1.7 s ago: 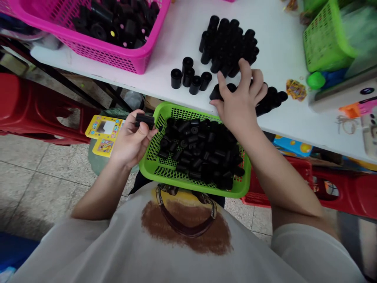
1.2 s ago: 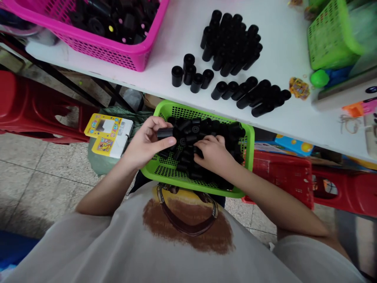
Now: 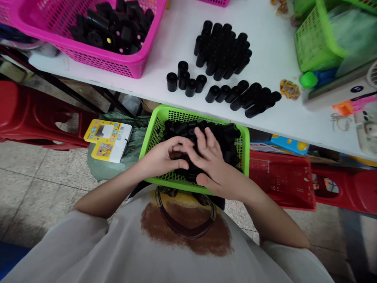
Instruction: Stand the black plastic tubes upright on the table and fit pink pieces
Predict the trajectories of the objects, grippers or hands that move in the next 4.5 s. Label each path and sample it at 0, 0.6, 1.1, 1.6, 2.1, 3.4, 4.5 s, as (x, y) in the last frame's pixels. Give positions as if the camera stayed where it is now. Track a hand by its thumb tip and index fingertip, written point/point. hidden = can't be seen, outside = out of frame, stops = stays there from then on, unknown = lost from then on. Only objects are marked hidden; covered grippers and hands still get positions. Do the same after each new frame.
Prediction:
black plastic tube: (178, 152) (182, 73) stops
black plastic tube: hidden hidden hidden (171, 140) (176, 147) (182, 152) hidden
black plastic tube: hidden hidden (210, 149) (227, 149) (211, 140) (223, 88) (223, 88)
left hand: (194, 168)/(191, 151) (187, 107)/(176, 83) (183, 154)/(188, 151) (178, 143)/(182, 139) (182, 140)/(177, 138) (185, 158)/(191, 152) (184, 162)/(190, 156)
right hand: (185, 178)/(178, 145) (203, 153)/(198, 145) (206, 153)/(204, 145) (223, 154)/(215, 147) (207, 146)/(210, 135) (238, 102)/(237, 82) (209, 159)/(207, 144)

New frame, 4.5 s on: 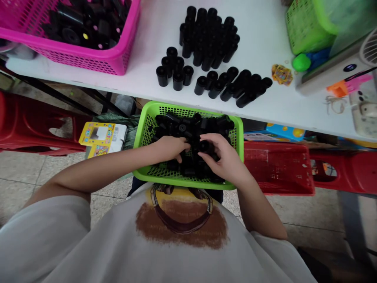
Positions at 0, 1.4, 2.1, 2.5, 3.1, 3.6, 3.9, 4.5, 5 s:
black plastic tube: (205, 146) (186, 157) (222, 74) stops
black plastic tube: hidden hidden (147, 144) (153, 144) (148, 142) (165, 147) (166, 148) (163, 153) (164, 148)
black plastic tube: hidden hidden hidden hidden (190, 139) (185, 140) (179, 146) (236, 102) hidden
left hand: (179, 158)/(185, 152) (183, 150)/(193, 144) (154, 135)/(146, 130) (156, 138)/(149, 133) (152, 134)/(143, 134) (169, 141)/(162, 138) (171, 143)/(164, 141) (173, 141)/(167, 143) (177, 153)/(167, 140)
right hand: (201, 153)/(197, 138) (187, 162)/(174, 146) (215, 127)/(202, 120) (190, 153)/(187, 150) (185, 140)/(183, 137) (187, 147)/(179, 126) (175, 159)/(165, 140) (238, 102)/(237, 87) (201, 156)/(197, 152)

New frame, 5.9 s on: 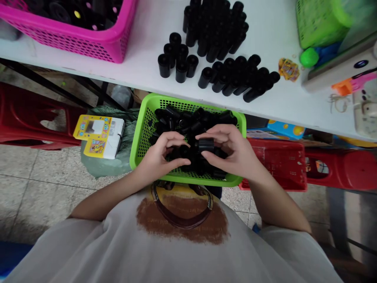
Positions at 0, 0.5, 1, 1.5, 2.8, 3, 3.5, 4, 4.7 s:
black plastic tube: (178, 153) (181, 157) (145, 84) hidden (155, 65) stops
black plastic tube: (206, 145) (195, 157) hidden hidden hidden hidden hidden hidden hidden
black plastic tube: hidden hidden hidden hidden (251, 155) (224, 153) (209, 145) (208, 143) (284, 100)
black plastic tube: hidden hidden hidden hidden (220, 144) (207, 130) (192, 129) (195, 131) (181, 136)
left hand: (189, 162)/(181, 140) (192, 168)/(180, 127) (166, 94)/(149, 76) (178, 98)/(167, 46) (220, 152)/(222, 139) (214, 131)/(208, 129) (196, 129)/(191, 125) (200, 130)/(197, 125) (177, 122)/(191, 127)
right hand: (204, 152)/(202, 134) (197, 164)/(184, 148) (247, 135)/(236, 127) (236, 163)/(225, 153) (248, 157)/(245, 146) (222, 158)/(223, 144) (203, 148)/(206, 140) (201, 145)/(207, 144) (272, 99)/(290, 95)

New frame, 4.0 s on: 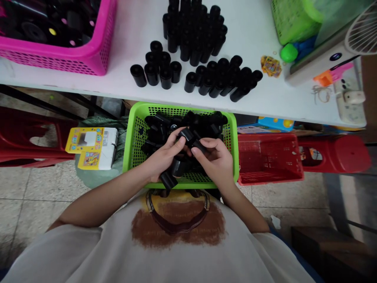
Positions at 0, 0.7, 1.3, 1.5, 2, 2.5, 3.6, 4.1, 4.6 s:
black plastic tube: (200, 147) (269, 97) (264, 96) stops
black plastic tube: (186, 136) (173, 142) (181, 143) (187, 150) (178, 145) (180, 147) (183, 86) stops
black plastic tube: hidden hidden hidden hidden hidden hidden hidden (250, 148) (222, 164)
left hand: (190, 136)/(188, 130) (168, 129)/(182, 133) (179, 128)/(185, 142) (188, 141)/(188, 149) (182, 144)/(182, 131) (185, 148)/(185, 139) (204, 131)/(210, 121) (190, 164)/(199, 156) (181, 148)/(186, 136)
right hand: (192, 151)/(199, 148) (258, 97)/(274, 92) (175, 166)/(175, 154) (185, 159)/(189, 147) (188, 160)/(188, 149) (188, 161)/(187, 151) (210, 160)/(208, 152) (246, 151)/(249, 135) (224, 164)/(218, 168)

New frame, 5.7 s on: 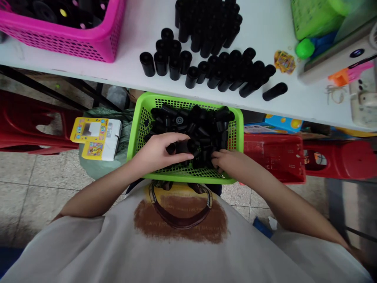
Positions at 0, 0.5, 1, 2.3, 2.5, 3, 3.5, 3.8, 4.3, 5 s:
black plastic tube: (174, 148) (187, 157) (190, 165) hidden hidden hidden hidden hidden hidden hidden
black plastic tube: hidden (215, 156) (220, 161) (269, 130) (250, 139) (240, 139) (225, 144) (223, 145) (209, 154) (259, 88)
black plastic tube: hidden hidden hidden hidden hidden hidden (200, 144) (201, 143) (193, 145) (147, 127)
left hand: (195, 156)/(190, 142) (201, 167)/(201, 153) (200, 175)/(203, 165) (202, 146)/(201, 146) (206, 146)/(208, 147) (203, 143)/(207, 140) (200, 150)/(205, 140) (202, 147)/(208, 138) (199, 149)/(209, 143) (164, 133)/(154, 113)
right hand: (221, 166)/(218, 170) (219, 149)/(217, 151) (208, 156)/(206, 162) (250, 127)/(278, 122) (234, 141)/(251, 134) (232, 145)/(243, 134) (219, 150)/(219, 140) (217, 151)/(220, 142) (195, 157)/(197, 150) (242, 102)/(249, 93)

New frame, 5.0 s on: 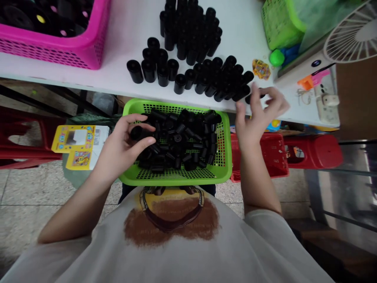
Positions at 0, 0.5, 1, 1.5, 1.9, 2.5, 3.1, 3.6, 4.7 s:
black plastic tube: (138, 134) (168, 149) (176, 159) (172, 149) (126, 80) (135, 73) stops
black plastic tube: hidden (205, 163) (194, 154) (192, 150) hidden hidden hidden hidden hidden
black plastic tube: hidden hidden hidden hidden hidden (213, 148) (237, 148) (226, 150) (207, 156)
black plastic tube: hidden hidden hidden hidden hidden hidden (182, 149) (164, 139) (157, 150)
left hand: (156, 139)/(145, 120) (184, 159)/(171, 145) (192, 168)/(190, 155) (185, 155)/(180, 140) (141, 87)/(120, 68) (181, 157)/(184, 145) (178, 154)/(179, 149) (174, 147)/(175, 127) (156, 152)/(158, 145)
right hand: (228, 106)/(233, 98) (202, 166)/(202, 163) (194, 161)/(197, 149) (185, 179)/(179, 148) (212, 157)/(213, 152) (209, 152)/(205, 144) (233, 149)/(231, 143) (217, 150)/(214, 146) (199, 154)/(198, 156)

